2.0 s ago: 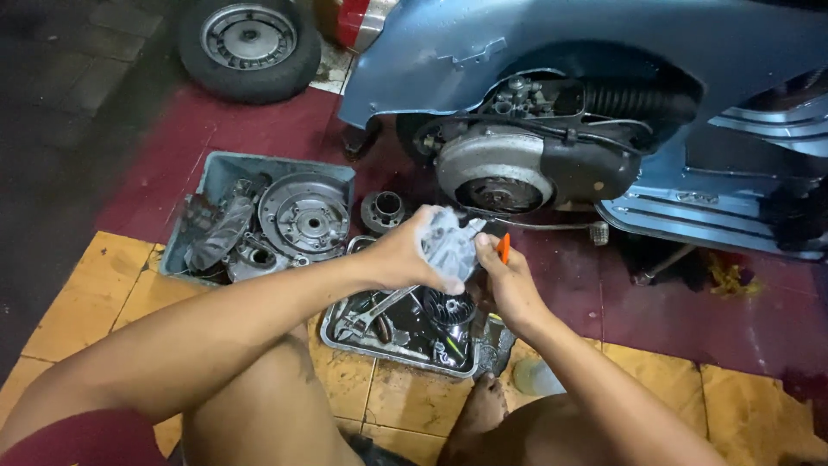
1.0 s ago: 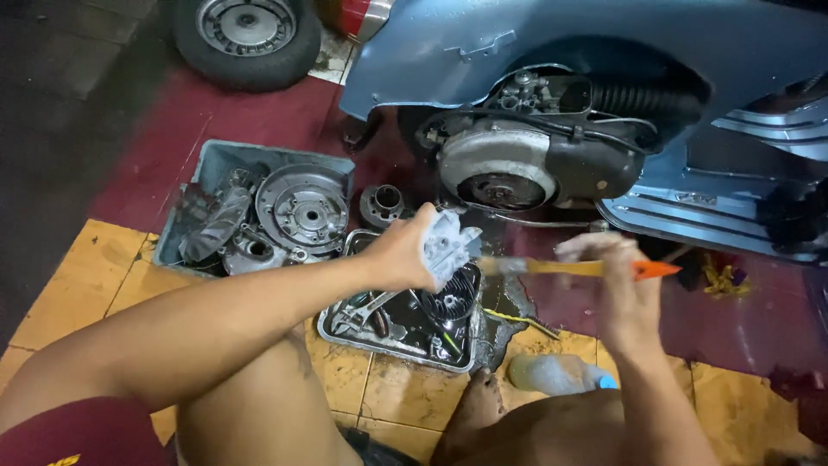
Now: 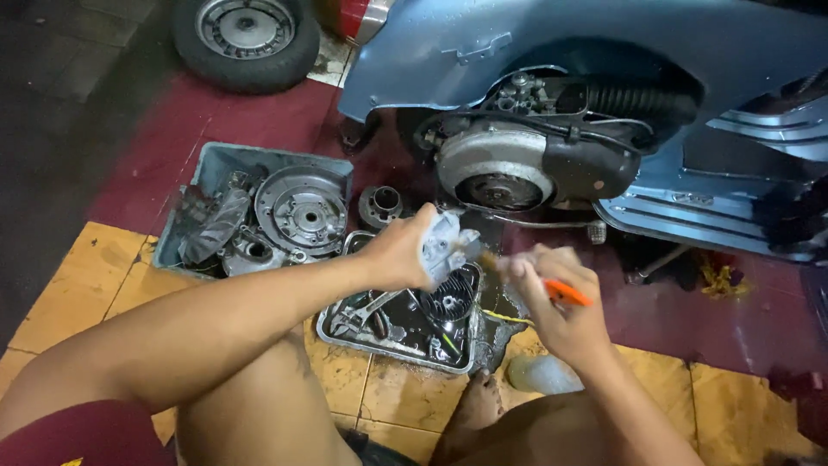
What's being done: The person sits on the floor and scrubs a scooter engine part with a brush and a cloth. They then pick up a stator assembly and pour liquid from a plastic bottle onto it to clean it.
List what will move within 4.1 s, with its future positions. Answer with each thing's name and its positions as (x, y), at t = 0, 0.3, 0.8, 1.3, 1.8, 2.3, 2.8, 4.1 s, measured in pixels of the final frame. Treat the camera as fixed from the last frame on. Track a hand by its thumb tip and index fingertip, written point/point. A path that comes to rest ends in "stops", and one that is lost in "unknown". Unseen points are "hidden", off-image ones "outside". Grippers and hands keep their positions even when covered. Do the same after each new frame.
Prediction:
soapy grey metal engine part: (444, 245) (446, 255) (449, 265) (448, 261) (447, 254) (444, 245) (442, 242) (442, 228)
orange-handled paintbrush: (520, 272) (533, 264) (540, 263) (538, 272) (546, 265) (540, 269) (537, 275) (541, 267)
right hand: (511, 265)/(520, 299) (529, 248)/(526, 286) (543, 239)/(525, 272) (534, 253)/(528, 298) (549, 243)/(534, 276) (538, 252)/(522, 283) (539, 257)/(522, 290) (539, 254)/(528, 283)

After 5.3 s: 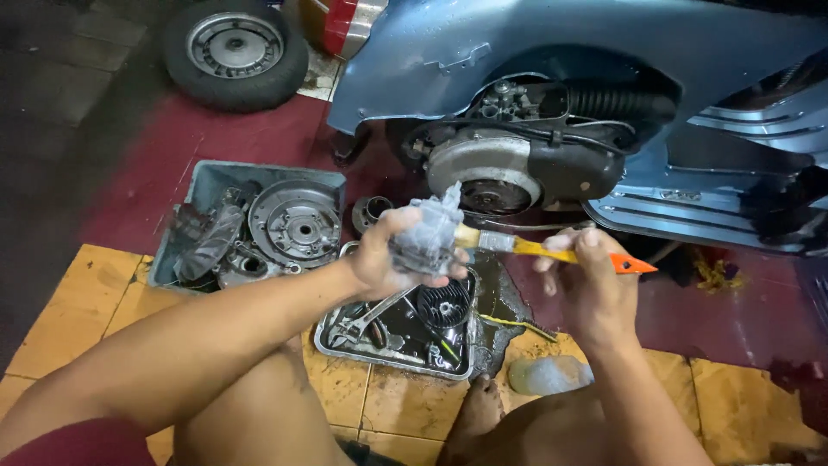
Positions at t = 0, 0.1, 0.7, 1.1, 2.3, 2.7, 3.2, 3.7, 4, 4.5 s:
soapy grey metal engine part: (428, 233) (429, 230) (435, 224) (434, 228) (448, 262) (462, 262) (510, 256) (465, 264) (438, 294) (405, 333)
orange-handled paintbrush: (550, 251) (556, 250) (557, 245) (558, 245) (546, 249) (514, 257) (554, 260) (521, 263) (517, 267) (503, 262)
left hand: (420, 206)/(459, 232) (418, 196)/(460, 224) (425, 198)/(463, 220) (435, 203)/(458, 223) (444, 313)/(441, 246) (435, 277)/(472, 230) (473, 262)/(514, 228) (448, 296)/(462, 243) (388, 305)/(415, 284) (433, 348)/(386, 328)
right hand: (585, 241)/(552, 249) (596, 236)/(558, 245) (572, 227)/(544, 235) (594, 227)/(559, 232) (539, 244)/(517, 246) (478, 276)/(477, 250) (517, 274)/(510, 255) (510, 283)/(514, 281) (515, 290)/(515, 288) (497, 282)/(498, 281)

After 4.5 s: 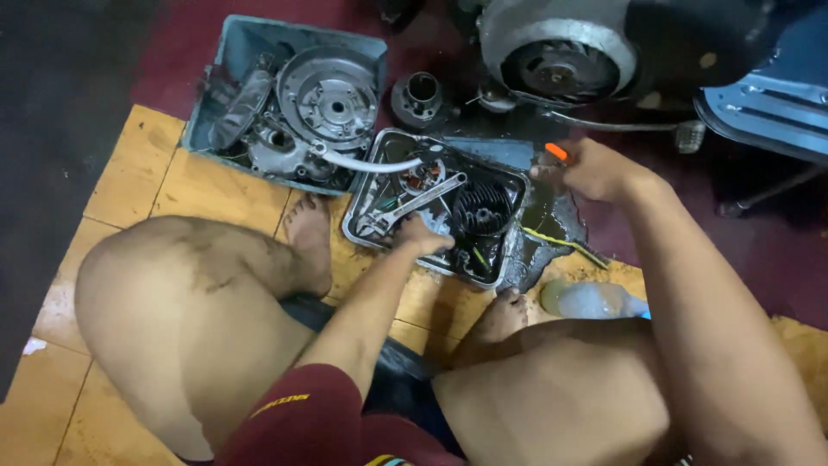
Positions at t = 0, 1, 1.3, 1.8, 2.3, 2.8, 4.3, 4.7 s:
soapy grey metal engine part: (431, 227) (437, 238) (447, 239) (444, 240) (439, 238) (434, 234) stops
orange-handled paintbrush: (554, 155) (554, 160) (556, 161) (552, 160) (555, 160) (546, 162) (542, 167) (541, 167)
left hand: (457, 247)/(413, 220) (444, 262)/(428, 231) (455, 264)/(439, 230) (454, 260)/(434, 235) (448, 257)/(427, 231) (426, 213)/(406, 202) (438, 134)/(412, 133) (427, 145)/(401, 139)
right hand: (541, 179)/(543, 179) (545, 183)/(550, 193) (546, 188)/(552, 192) (547, 183)/(551, 191) (542, 184)/(550, 194) (536, 185)/(544, 188) (534, 186)/(536, 183) (533, 191)/(530, 184)

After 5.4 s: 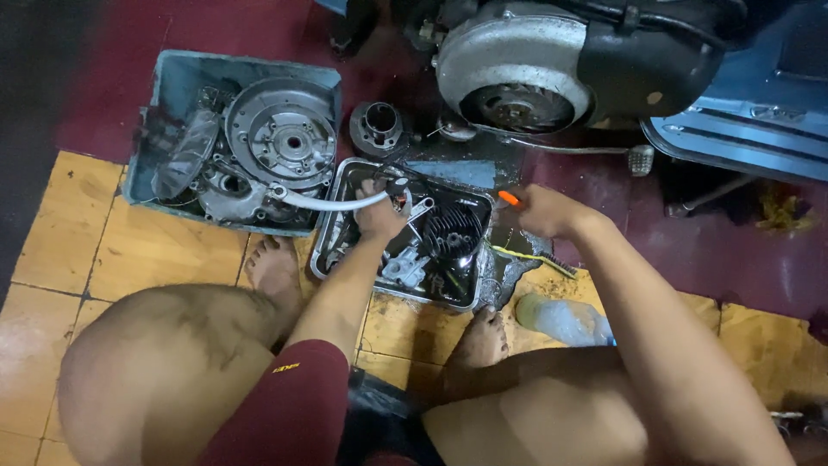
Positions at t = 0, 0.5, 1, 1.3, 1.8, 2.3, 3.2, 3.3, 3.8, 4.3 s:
orange-handled paintbrush: (507, 199) (509, 202) (508, 204) (518, 207) (525, 212) (519, 201) (515, 201) (514, 201) (509, 211) (537, 196)
round stator with copper coils: (392, 198) (394, 194) (398, 190) (399, 191) (388, 195) (364, 204) (362, 221) (364, 222) (393, 215) (461, 193)
left hand: (410, 205)/(382, 182) (410, 194)/(404, 190) (421, 212)/(415, 215) (420, 211)/(422, 194) (401, 221)/(412, 197) (371, 213)/(379, 207) (367, 219)/(368, 224) (371, 224)/(370, 226) (404, 240)/(383, 220) (472, 198)/(446, 182)
right hand: (500, 218)/(502, 213) (501, 222)/(501, 217) (500, 219)/(499, 214) (504, 224)/(509, 222) (516, 229)/(517, 224) (509, 223)/(508, 220) (512, 224)/(501, 214) (510, 222)/(504, 213) (499, 244)/(499, 240) (498, 215)/(501, 217)

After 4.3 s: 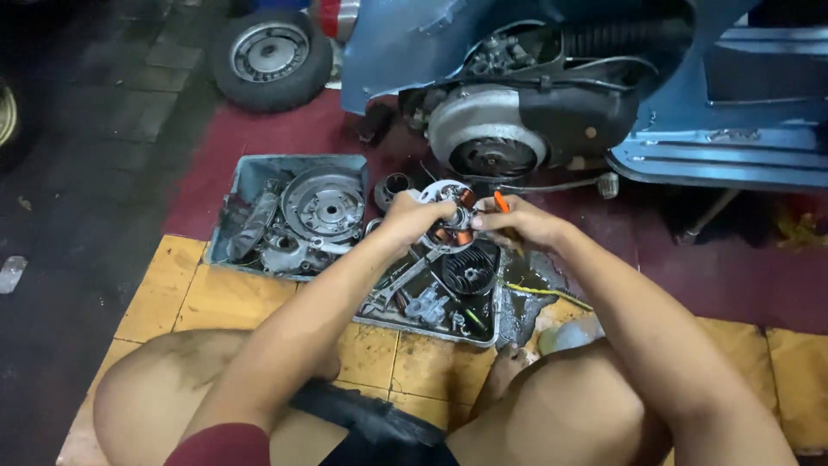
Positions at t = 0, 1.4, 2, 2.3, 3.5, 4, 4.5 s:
orange-handled paintbrush: (499, 203) (474, 204) (490, 203) (461, 276) (434, 301) stops
round stator with copper coils: (449, 215) (440, 219) (418, 237) (415, 245) (465, 259) (443, 238) (393, 239)
plastic bottle with blue cap: (569, 337) (569, 337) (569, 337) (569, 337) (588, 334) (653, 175) (486, 254)
left hand: (455, 214)/(437, 209) (378, 211)/(428, 180) (387, 231)/(421, 203) (382, 239)/(415, 211) (439, 238)/(472, 230) (409, 220)/(445, 202) (355, 226)/(391, 203)
right hand: (475, 224)/(480, 227) (461, 221)/(470, 231) (512, 189)/(509, 207) (481, 276)/(479, 277) (598, 329)/(634, 320) (738, 146)/outside (518, 203)/(577, 203)

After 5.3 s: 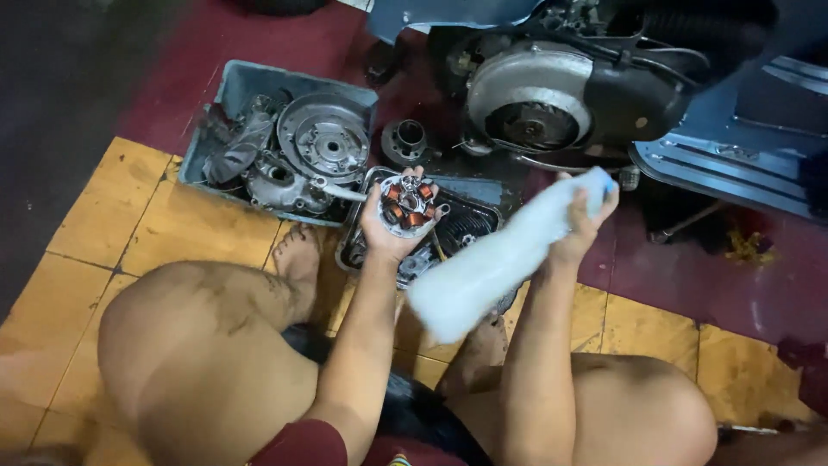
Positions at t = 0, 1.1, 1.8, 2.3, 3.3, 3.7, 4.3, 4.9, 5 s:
round stator with copper coils: (408, 205) (431, 206) (462, 213) (470, 217) (461, 208) stops
plastic bottle with blue cap: (507, 256) (516, 219) (558, 264) (575, 260) (554, 253) (550, 253) (533, 254) (541, 249) (550, 249)
left hand: (376, 183)/(409, 168) (405, 184)/(436, 168) (436, 186)/(461, 175) (448, 196)/(475, 185) (436, 187)/(467, 173) (431, 182)/(465, 166) (434, 180)/(466, 162) (443, 175)/(474, 171) (442, 183)/(475, 170)
right hand: (582, 186)/(612, 182) (547, 168)/(554, 179) (511, 251)/(527, 233) (526, 236)/(528, 226) (498, 235)/(509, 228) (499, 242)/(503, 228) (481, 241)/(482, 223) (486, 222)/(499, 211) (494, 215)/(510, 204)

